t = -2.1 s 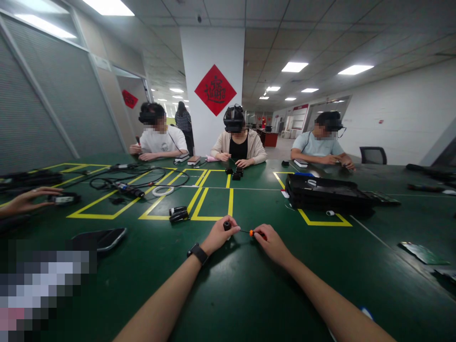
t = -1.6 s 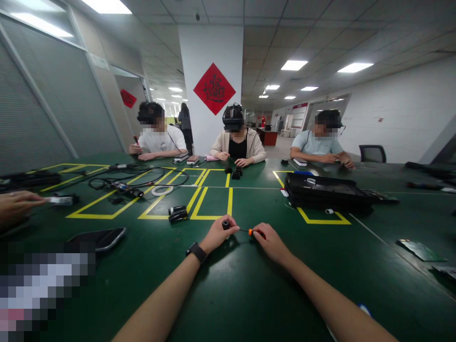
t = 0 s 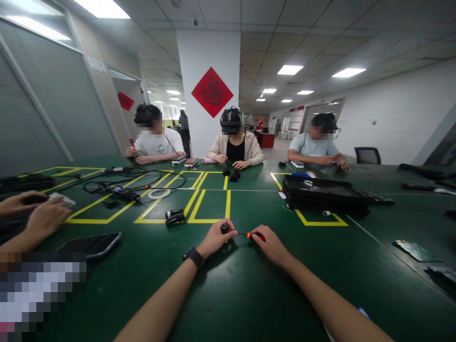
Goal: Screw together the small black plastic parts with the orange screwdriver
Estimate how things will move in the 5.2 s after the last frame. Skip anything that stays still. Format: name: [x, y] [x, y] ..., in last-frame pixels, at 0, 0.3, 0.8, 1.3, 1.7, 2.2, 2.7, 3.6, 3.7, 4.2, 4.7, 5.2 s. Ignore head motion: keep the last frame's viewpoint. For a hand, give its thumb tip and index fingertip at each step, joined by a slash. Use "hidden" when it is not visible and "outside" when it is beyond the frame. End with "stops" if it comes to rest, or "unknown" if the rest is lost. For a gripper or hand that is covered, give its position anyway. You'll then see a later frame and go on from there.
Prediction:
left hand: [237, 233]/[233, 232] [236, 233]/[233, 232] [237, 233]/[233, 231] [233, 224]/[233, 230] [234, 226]/[235, 228] [237, 233]/[234, 229] stops
right hand: [254, 236]/[250, 237] [273, 219]/[268, 220] [253, 236]/[249, 238] stops

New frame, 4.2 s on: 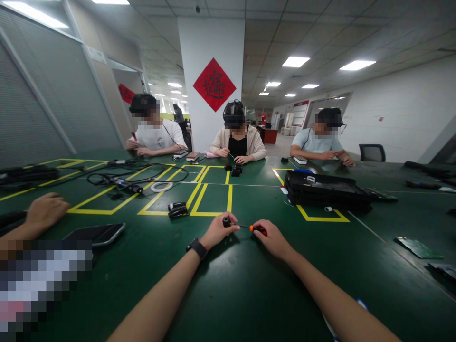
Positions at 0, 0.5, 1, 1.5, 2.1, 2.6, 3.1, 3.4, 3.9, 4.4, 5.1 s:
right hand: [256, 231]/[253, 229] [256, 231]/[253, 229] [256, 231]/[253, 228] [255, 232]/[254, 229] [256, 229]/[253, 232] [258, 228]/[254, 221] stops

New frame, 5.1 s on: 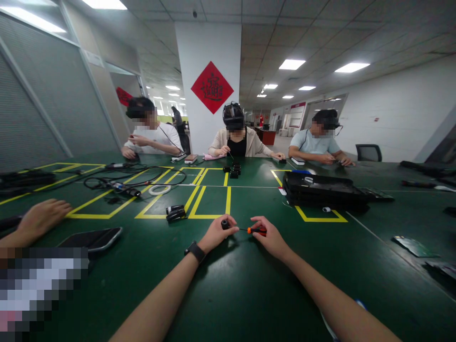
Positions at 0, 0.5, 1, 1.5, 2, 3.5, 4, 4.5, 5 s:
right hand: [256, 233]/[252, 220] [256, 233]/[253, 219] [255, 233]/[252, 225] [253, 232]/[251, 232] stops

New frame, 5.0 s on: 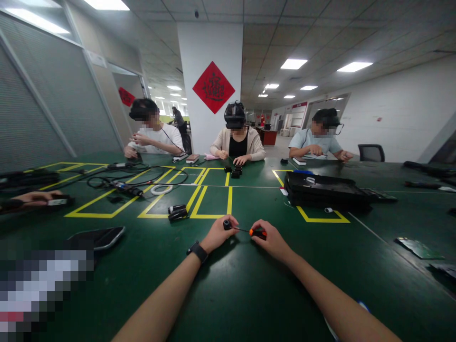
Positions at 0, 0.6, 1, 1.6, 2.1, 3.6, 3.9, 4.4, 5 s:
right hand: [255, 237]/[252, 230] [256, 236]/[253, 231] [257, 235]/[254, 231] [256, 230]/[255, 226] [255, 232]/[252, 231] [250, 244]/[244, 236] [250, 242]/[245, 235] [251, 243]/[245, 234] [258, 237]/[254, 230]

